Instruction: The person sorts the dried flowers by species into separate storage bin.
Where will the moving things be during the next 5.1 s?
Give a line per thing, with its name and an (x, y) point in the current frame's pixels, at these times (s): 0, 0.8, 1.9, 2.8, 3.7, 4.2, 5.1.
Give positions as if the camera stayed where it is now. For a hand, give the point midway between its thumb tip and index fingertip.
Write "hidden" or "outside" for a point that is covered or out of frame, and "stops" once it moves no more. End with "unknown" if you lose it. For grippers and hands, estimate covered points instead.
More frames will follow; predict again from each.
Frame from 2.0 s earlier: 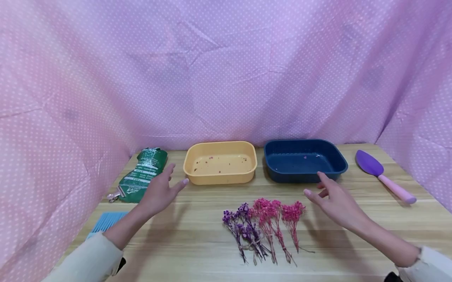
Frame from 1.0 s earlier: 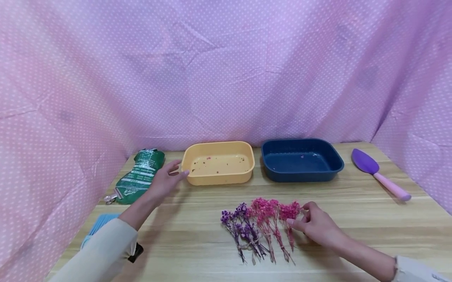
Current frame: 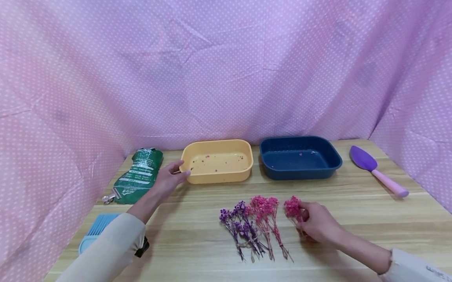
pink dried flower bunch: (295, 214) (294, 188) (252, 154) (233, 146) (224, 161) (220, 166) (220, 166)
right hand: (298, 217) (294, 193) (251, 156) (231, 147) (227, 151) (233, 150) (266, 172)

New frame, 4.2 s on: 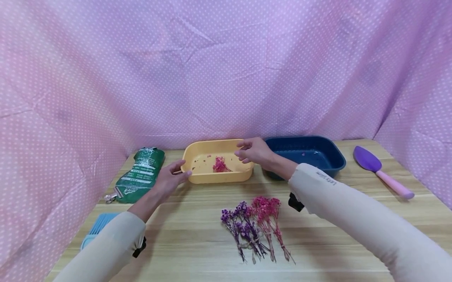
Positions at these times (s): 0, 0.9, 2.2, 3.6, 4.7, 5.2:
long pink dried flower bunch: (275, 222) (275, 222) (275, 222) (284, 204) (287, 184) (280, 198)
light pink dried flower bunch: (264, 223) (264, 223) (264, 223) (266, 214) (272, 205) (258, 194)
right hand: (234, 150) (268, 173) (276, 231) (289, 219) (293, 194) (286, 207)

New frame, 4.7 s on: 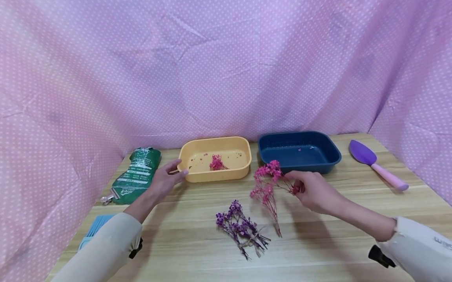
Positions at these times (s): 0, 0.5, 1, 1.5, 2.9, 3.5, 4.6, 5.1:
long pink dried flower bunch: (283, 180) (277, 195) (278, 181) (281, 202) (256, 155) (234, 134) (221, 156) (221, 156)
light pink dried flower bunch: (268, 201) (254, 191) (249, 178) (254, 197) stops
right hand: (289, 190) (282, 204) (282, 191) (288, 213) (259, 167) (235, 146) (231, 145) (253, 161)

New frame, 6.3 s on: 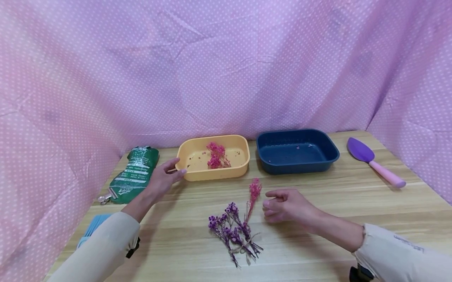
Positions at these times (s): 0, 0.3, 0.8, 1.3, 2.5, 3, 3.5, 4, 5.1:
light pink dried flower bunch: (254, 196) (254, 196) (245, 198) (238, 199) (247, 192) (246, 182) (240, 169) (230, 146) (201, 165)
right hand: (264, 201) (255, 203) (246, 205) (241, 206) (251, 199) (251, 190) (243, 177) (230, 151) (235, 143)

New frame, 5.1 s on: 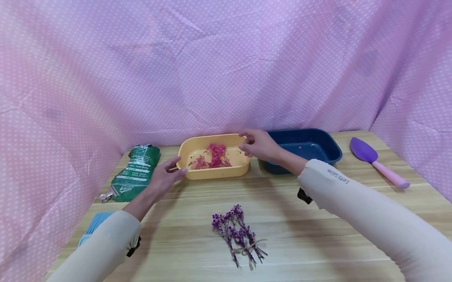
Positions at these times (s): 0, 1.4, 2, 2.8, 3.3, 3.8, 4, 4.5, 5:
short purple dried flower bunch: (242, 242) (242, 242) (242, 242) (242, 242) (242, 242) (242, 242) (242, 242) (242, 242) (223, 246)
left hand: (179, 163) (171, 163) (188, 183) (201, 209) (209, 225) (223, 238) (225, 239) (226, 243) (212, 235)
right hand: (237, 142) (307, 157) (324, 147) (337, 146) (332, 153) stops

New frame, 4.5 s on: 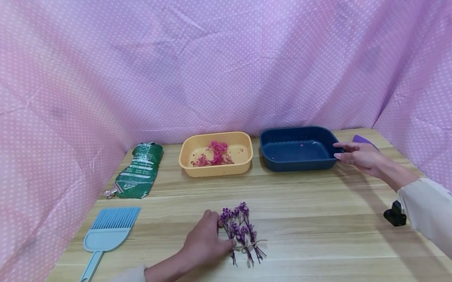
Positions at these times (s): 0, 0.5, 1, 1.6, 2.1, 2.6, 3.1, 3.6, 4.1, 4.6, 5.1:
purple dried flower bunch: (229, 226) (222, 221) (230, 207) (238, 216) (241, 200) (245, 177) (258, 162) (266, 151) (285, 149) stops
purple dried flower bunch: (249, 223) (249, 226) (257, 211) (273, 195) stops
short purple dried flower bunch: (242, 240) (223, 242) (221, 238) (226, 246) stops
left hand: (227, 239) (213, 231) (223, 213) (231, 228) (239, 209) (244, 183) (258, 166) (270, 156) (264, 145) (245, 165) (244, 192)

